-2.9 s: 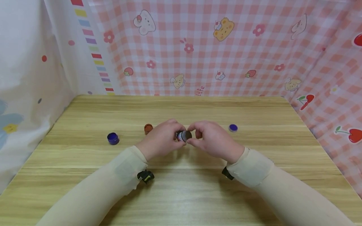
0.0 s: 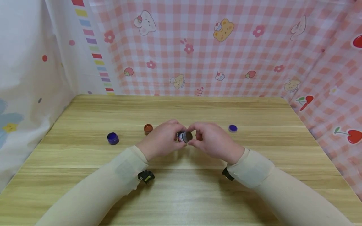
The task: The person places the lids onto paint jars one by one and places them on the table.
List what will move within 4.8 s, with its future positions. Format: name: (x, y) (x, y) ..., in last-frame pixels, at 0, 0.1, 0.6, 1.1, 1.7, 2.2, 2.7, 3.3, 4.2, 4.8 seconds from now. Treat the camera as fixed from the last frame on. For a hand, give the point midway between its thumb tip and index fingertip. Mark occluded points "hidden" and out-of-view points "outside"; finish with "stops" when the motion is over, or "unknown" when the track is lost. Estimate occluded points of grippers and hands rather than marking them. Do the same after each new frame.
brown paint jar with lid: (184, 137) (184, 137) (184, 137) (185, 137) (185, 137) (185, 137) (185, 137) (185, 138) (171, 140) (172, 142)
left hand: (186, 138) (185, 138) (185, 138) (186, 138) (186, 139) (186, 138) (186, 139) (185, 140) (173, 144) (174, 145)
right hand: (186, 138) (186, 138) (186, 138) (186, 139) (186, 138) (186, 138) (185, 139) (186, 140) (203, 124) (218, 117)

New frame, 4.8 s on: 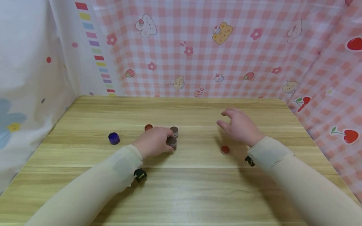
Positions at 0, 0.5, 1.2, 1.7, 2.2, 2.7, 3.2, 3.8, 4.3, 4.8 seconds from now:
left hand: (174, 145) (174, 146) (174, 140) (157, 123) (154, 127) (153, 132) stops

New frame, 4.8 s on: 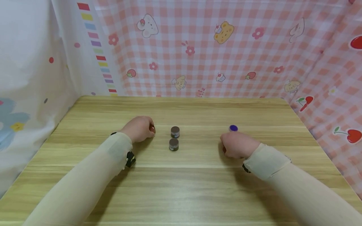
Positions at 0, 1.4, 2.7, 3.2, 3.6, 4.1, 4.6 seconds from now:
red-orange paint jar: (152, 129) (151, 126) (173, 130) (181, 134) (181, 136) stops
red-orange jar lid: (224, 149) (218, 136) (199, 126) (192, 131) (189, 133) stops
left hand: (154, 132) (153, 129) (175, 132) (183, 136) (184, 138) stops
right hand: (223, 148) (214, 138) (194, 131) (188, 133) (186, 135) (185, 138) (186, 139)

